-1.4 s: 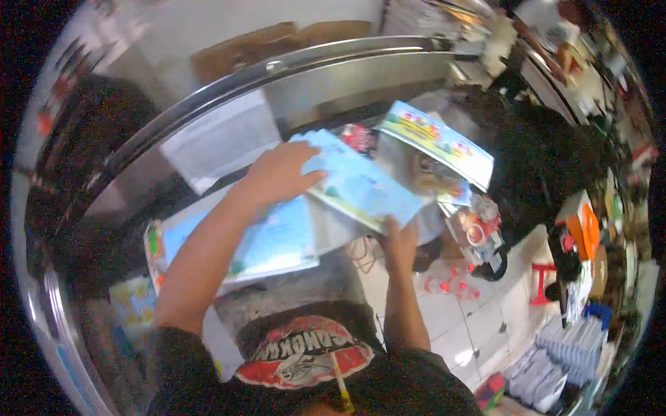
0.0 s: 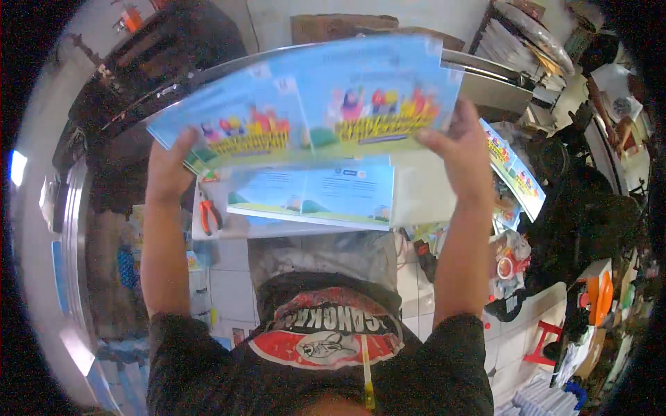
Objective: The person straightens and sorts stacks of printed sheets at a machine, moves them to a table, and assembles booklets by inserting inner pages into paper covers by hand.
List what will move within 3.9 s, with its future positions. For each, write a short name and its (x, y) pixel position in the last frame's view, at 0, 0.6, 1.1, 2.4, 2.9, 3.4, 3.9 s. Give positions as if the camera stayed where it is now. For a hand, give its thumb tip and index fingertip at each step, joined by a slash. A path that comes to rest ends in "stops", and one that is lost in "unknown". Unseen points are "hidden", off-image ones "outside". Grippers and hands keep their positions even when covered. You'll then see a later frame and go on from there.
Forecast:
stack of cartoon-cover booklets: (307, 109) (280, 165) (249, 115) (296, 154) (299, 176) (302, 174) (317, 157)
light blue booklet: (310, 192) (310, 192) (308, 174) (309, 188) hidden hidden hidden
left hand: (186, 128)/(192, 112) (235, 158)/(226, 144) (179, 143)/(177, 128) (250, 113)/(256, 113) (254, 161)/(235, 140) (249, 168)/(217, 136) (273, 128)/(262, 105)
right hand: (426, 123)/(449, 91) (380, 164)/(416, 134) (345, 214)/(330, 168) (421, 109)/(419, 97) (391, 155)/(404, 128) (384, 166)/(400, 139) (408, 166)/(421, 150)

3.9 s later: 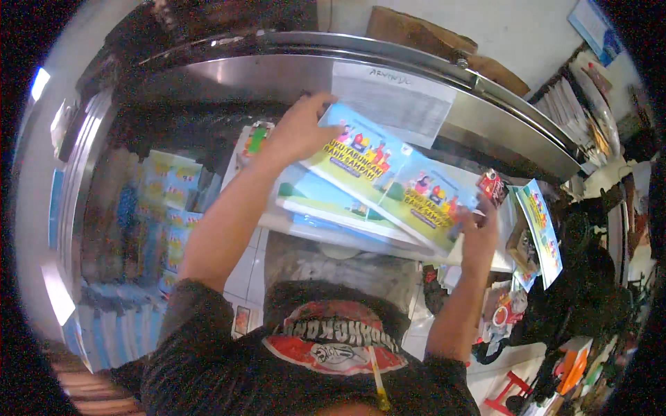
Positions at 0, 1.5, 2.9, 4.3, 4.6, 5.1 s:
booklet with colourful cartoon cover: (291, 244) (387, 186) stops
cartoon-printed cover sheet: hidden (533, 229) (535, 228) (533, 231) (569, 227) (554, 250)
cartoon-printed cover sheet: (541, 231) (541, 231) (541, 231) (537, 235) (570, 229) (555, 252)
left hand: (339, 128)/(333, 98) (341, 214)/(346, 183) (282, 162)/(278, 134) (233, 183)/(228, 166) (238, 182)/(232, 164) (230, 180)/(226, 162)
right hand: (463, 211)/(478, 197) (571, 283)/(576, 286) (542, 271)/(539, 273) (556, 272)/(558, 266) (566, 275)/(568, 276) (537, 285)/(543, 289)

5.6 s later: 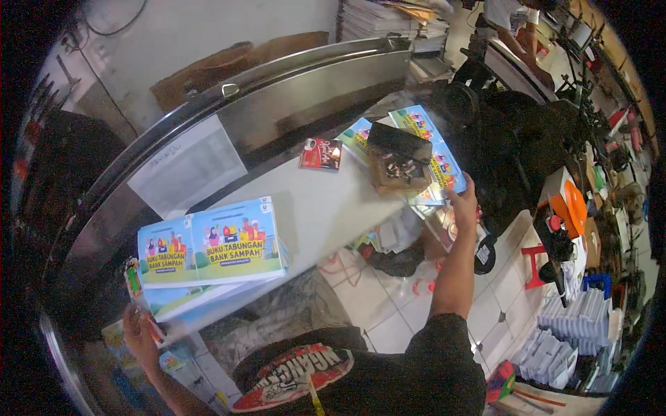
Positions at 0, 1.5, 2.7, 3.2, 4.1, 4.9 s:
booklet with colourful cartoon cover: (211, 245) (205, 260) (73, 245) stops
cartoon-printed cover sheet: (432, 149) (234, 209) (234, 209) (234, 209) hidden hidden
cartoon-printed cover sheet: (430, 151) (236, 210) (236, 210) (236, 210) hidden hidden
booklet with colourful cartoon cover: hidden hidden (162, 269) (177, 281) (260, 116) (100, 101)
left hand: (140, 318)/(129, 305) (139, 334)/(136, 330) (141, 320)/(140, 321) (140, 320)/(139, 322) (207, 290)/(182, 268) (206, 305)/(181, 278)
right hand: (447, 191)/(463, 173) (226, 293)/(208, 256) (220, 275)/(205, 240) (243, 295)/(222, 266) (316, 59)/(322, 40) (154, 74)/(133, 72)

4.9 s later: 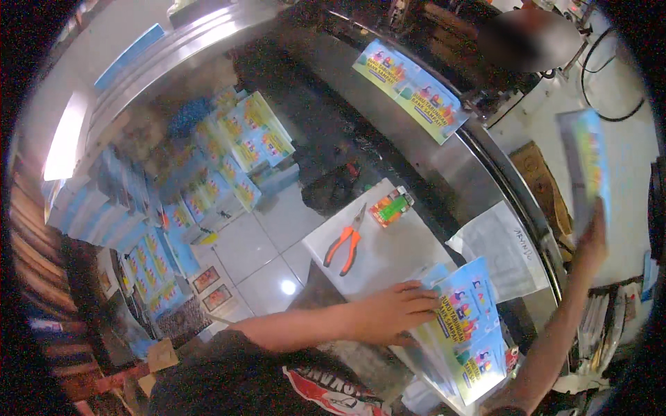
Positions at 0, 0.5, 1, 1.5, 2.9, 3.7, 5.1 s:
booklet with colourful cartoon cover: (586, 172) (629, 167) (526, 225) (526, 225) hidden hidden hidden
booklet with colourful cartoon cover: hidden hidden (442, 326) (429, 327) (412, 93) (412, 93) hidden
booklet with colourful cartoon cover: hidden hidden hidden hidden (464, 330) (522, 216) (522, 216)
left hand: (409, 343)/(436, 316) (406, 339)/(433, 315) (399, 340)/(425, 312) (413, 313)/(431, 273) (397, 343)/(429, 285) (395, 334)/(419, 280) (400, 331)/(426, 277)
right hand: (591, 231)/(596, 202) (619, 214)/(629, 193) (480, 330)/(500, 304) (421, 377)/(462, 346) (457, 380)/(467, 356) (499, 307)/(523, 278) (516, 366)/(528, 350)

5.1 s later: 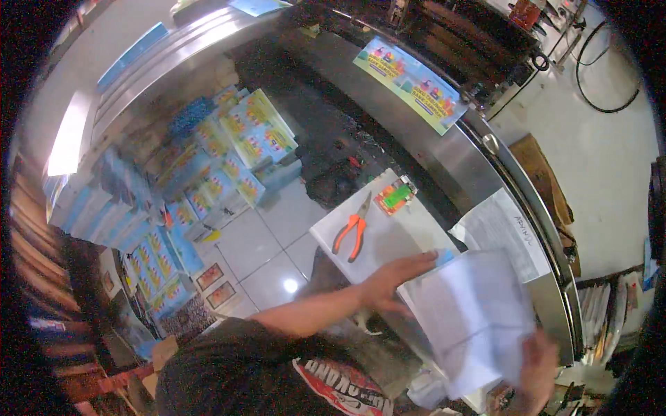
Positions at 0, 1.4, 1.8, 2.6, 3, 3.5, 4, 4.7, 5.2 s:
stack of cartoon-cover booklets: (473, 322) (415, 83) (415, 83) hidden hidden hidden hidden hidden hidden
light blue booklet: hidden (459, 312) (594, 184) (424, 88) (424, 88) (424, 88) hidden hidden hidden
light blue booklet: hidden hidden (459, 318) (465, 314) (469, 318) (535, 194) (454, 90) stops
light blue booklet: hidden hidden hidden hidden hidden (454, 321) (454, 312) (520, 199) (518, 185)
left hand: (409, 316)/(433, 263) outside (373, 266)/(375, 245) (346, 189)/(334, 180) (346, 193)/(340, 189) (351, 190)/(343, 189) (347, 191)/(341, 190) (352, 191)/(345, 191) (405, 309)/(417, 276)
right hand: (523, 351)/(533, 335) (461, 359)/(475, 323) (600, 238)/(606, 208) (450, 365)/(473, 326) (504, 340)/(505, 327) (522, 225)/(521, 202) (455, 361)/(472, 327) (520, 239)/(519, 222) (475, 351)/(480, 335)

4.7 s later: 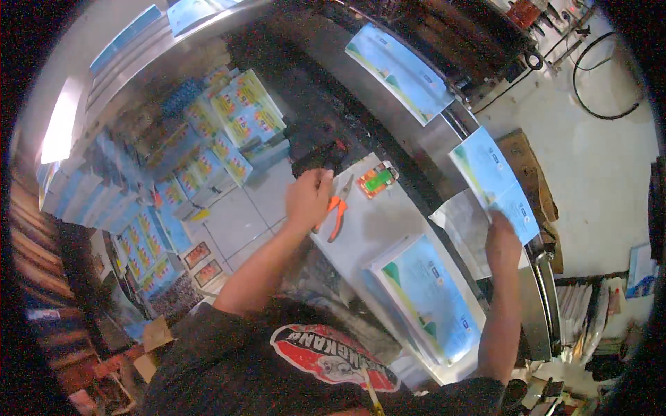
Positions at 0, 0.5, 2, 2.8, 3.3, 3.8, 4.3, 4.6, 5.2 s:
light blue booklet: (495, 187) (491, 174) hidden hidden hidden hidden hidden hidden hidden
light blue booklet: (432, 302) (426, 295) (462, 143) (462, 143) (462, 143) hidden hidden hidden hidden
light blue booklet: hidden hidden (428, 290) (489, 177) (395, 72) (395, 72) (395, 72) (395, 72) hidden
light blue booklet: hidden hidden hidden (427, 300) (431, 292) (542, 193) (484, 177) stops
light blue booklet: hidden hidden hidden hidden hidden (426, 293) (426, 293) (436, 294) (454, 286)
left hand: (329, 173)/(323, 174) (376, 288)/(387, 256) (326, 166)/(314, 163) (328, 175)/(313, 170) (331, 176)/(316, 172) (330, 179)/(314, 177) (321, 175)/(310, 169) (355, 243)/(356, 213) (381, 330)/(402, 305)
right hand: (495, 226)/(495, 210) (446, 333)/(452, 318) (429, 340)/(443, 312) (484, 226)/(482, 214) (435, 337)/(443, 313) (571, 229)/(573, 209) (457, 261)/(468, 239) (422, 335)/(438, 307) (482, 266)/(482, 250)

